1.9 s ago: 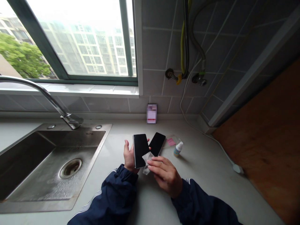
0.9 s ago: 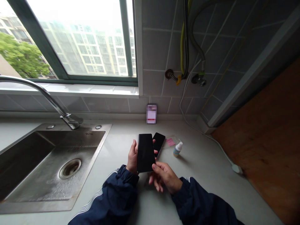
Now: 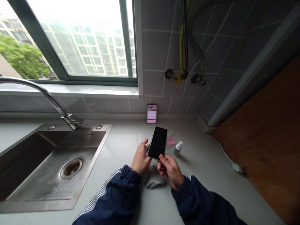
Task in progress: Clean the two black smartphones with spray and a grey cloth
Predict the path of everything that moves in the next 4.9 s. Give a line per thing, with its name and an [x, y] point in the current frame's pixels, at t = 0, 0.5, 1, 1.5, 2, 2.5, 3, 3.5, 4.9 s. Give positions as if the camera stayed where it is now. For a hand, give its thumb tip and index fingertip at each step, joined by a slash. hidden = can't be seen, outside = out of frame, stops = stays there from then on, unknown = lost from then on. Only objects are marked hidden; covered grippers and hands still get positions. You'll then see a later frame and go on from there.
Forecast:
black smartphone with square corners: [157, 142] [161, 142] [162, 143] [162, 140] [161, 142] [163, 144] stops
black smartphone with rounded corners: [158, 142] [158, 142] [156, 137] [155, 138] [143, 139] [148, 143] [148, 144] [148, 144] [151, 146]
left hand: [154, 152]/[150, 140] [159, 156]/[153, 138] [162, 150]/[153, 134] [158, 150]/[150, 133] [148, 144]/[140, 135] [148, 147]/[148, 141] [142, 141]/[148, 140] [138, 139]/[150, 138] [135, 138]/[151, 138]
right hand: [160, 154]/[159, 162] [163, 152]/[161, 161] [163, 152]/[162, 161] [162, 152]/[162, 160] [162, 152]/[163, 159] [161, 152]/[163, 157] [162, 154]/[165, 151] [165, 152]/[166, 146] [173, 149]/[177, 147]

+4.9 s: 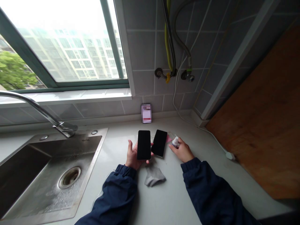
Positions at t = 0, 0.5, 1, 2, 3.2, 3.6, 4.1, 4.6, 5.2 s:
black smartphone with rounded corners: [144, 145] [144, 145] [144, 144] [149, 148] [147, 147] [145, 147] [145, 144] [145, 145] [151, 149]
grey cloth: [154, 176] [154, 176] [154, 176] [154, 176] [154, 176] [154, 176] [154, 176] [150, 175] [158, 157]
small spray bottle: [175, 142] [174, 140] [163, 153] hidden [179, 141] [180, 144] stops
left hand: [131, 139]/[147, 138] [132, 140]/[147, 138] [134, 140]/[147, 137] [144, 149]/[150, 139] [141, 148]/[150, 139] [140, 147]/[150, 140] [138, 143]/[152, 141] [136, 142]/[152, 142] [143, 145]/[157, 147]
right hand: [170, 145]/[173, 143] [171, 141]/[169, 138] [161, 152]/[160, 138] unknown

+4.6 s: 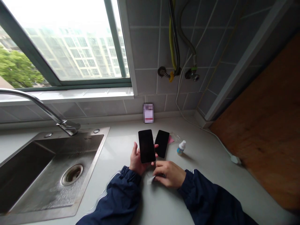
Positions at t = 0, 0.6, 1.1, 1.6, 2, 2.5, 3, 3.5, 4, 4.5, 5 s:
black smartphone with rounded corners: [147, 146] [152, 150] [155, 151] [154, 152] [154, 151] [152, 150] [150, 149] [149, 149] [146, 148] [147, 148] [154, 153]
grey cloth: [151, 177] [159, 159] [161, 154] [160, 157] [160, 155] [159, 152] [157, 153] [157, 155] [156, 154] [155, 153] [160, 158]
left hand: [137, 142]/[154, 143] [144, 145]/[159, 148] [158, 155]/[159, 152] [160, 157]/[159, 152] [157, 154]/[157, 150] [155, 153]/[155, 151] [152, 152]/[152, 149] [151, 153]/[154, 151] [146, 151]/[155, 150] [147, 152]/[155, 151] [147, 147]/[162, 152]
right hand: [155, 179]/[152, 179] [161, 154]/[164, 154] [165, 151]/[167, 153] [164, 153]/[161, 152] [164, 153]/[160, 151] [163, 159]/[158, 156] [160, 155]/[164, 155] [164, 151]/[163, 153] [165, 152]/[165, 152] [161, 157]/[165, 160] [161, 155]/[163, 157]

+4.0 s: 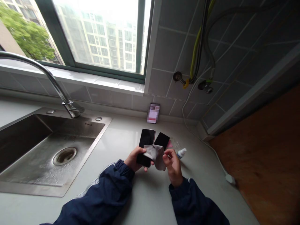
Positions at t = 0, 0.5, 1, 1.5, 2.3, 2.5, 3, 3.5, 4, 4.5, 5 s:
black smartphone with rounded corners: [146, 146] [147, 147] [153, 153] [153, 158] [152, 157] [152, 156] [152, 153] [154, 159] [155, 156] [155, 152] [153, 158]
grey cloth: [155, 154] [155, 154] [158, 160] [168, 152] [168, 147] [165, 148] [153, 155] [162, 147] [154, 150] [149, 154] [162, 145]
left hand: [146, 149]/[154, 151] [147, 151]/[154, 152] [147, 146]/[160, 155] [149, 148]/[162, 158] [148, 145]/[162, 154] [148, 145]/[161, 153] [146, 142]/[159, 149] [151, 150]/[164, 156] [148, 147]/[158, 146] [146, 144]/[158, 150] [149, 148]/[161, 149]
right hand: [165, 155]/[164, 155] [160, 159]/[163, 163] [160, 157]/[161, 160] [167, 157]/[166, 155] [164, 155]/[161, 143] [160, 157]/[157, 145] [153, 169]/[146, 157] [154, 160]/[160, 144] [148, 166]/[151, 149] [142, 174]/[143, 155] [155, 158]/[160, 143]

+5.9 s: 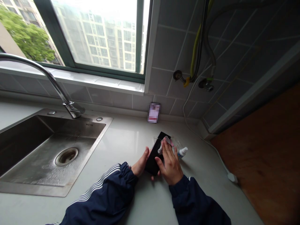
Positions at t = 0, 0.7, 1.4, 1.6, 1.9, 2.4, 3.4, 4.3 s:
black smartphone with rounded corners: [154, 157] [155, 153] [152, 153] [151, 153] [151, 152] [154, 152] [153, 147] [150, 144]
grey cloth: [164, 144] [153, 152] [162, 144] [161, 145] [156, 150] [148, 160] [149, 150] [151, 152]
left hand: [150, 147]/[161, 146] [145, 143]/[159, 144] [145, 142]/[158, 143] [143, 141]/[159, 144] [141, 140]/[158, 144] [141, 142]/[157, 146] [140, 141]/[156, 143] [141, 140]/[155, 142]
right hand: [157, 158]/[163, 142] [148, 168]/[148, 151] [158, 154]/[159, 141] [158, 155]/[157, 143] [154, 161]/[150, 152] [145, 181]/[142, 166] [143, 168]/[142, 152] [141, 177]/[144, 154]

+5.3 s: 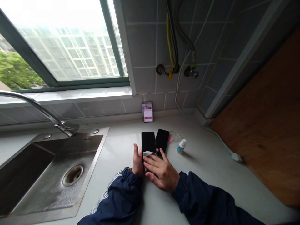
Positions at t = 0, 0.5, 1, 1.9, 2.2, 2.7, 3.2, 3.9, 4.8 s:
black smartphone with rounded corners: [149, 147] [148, 147] [155, 156] [155, 158] [155, 158] [155, 157] [154, 156] [154, 154] [150, 147]
grey cloth: [149, 156] [152, 153] [157, 148] [156, 149] [157, 148] [155, 149] [155, 149] [154, 150] [151, 157]
left hand: [136, 143]/[152, 143] [137, 142]/[152, 140] [148, 150]/[157, 145] [148, 150]/[157, 144] [148, 151]/[157, 144] [146, 149]/[158, 144] [146, 149]/[158, 144] [144, 148]/[155, 145] [138, 146]/[150, 141]
right hand: [147, 175]/[142, 164] [151, 166]/[149, 149] [153, 160]/[159, 141] [154, 159]/[156, 142] [155, 158]/[159, 141] [155, 158]/[160, 141] [154, 160]/[158, 142] [154, 160]/[157, 142] [152, 169]/[149, 150]

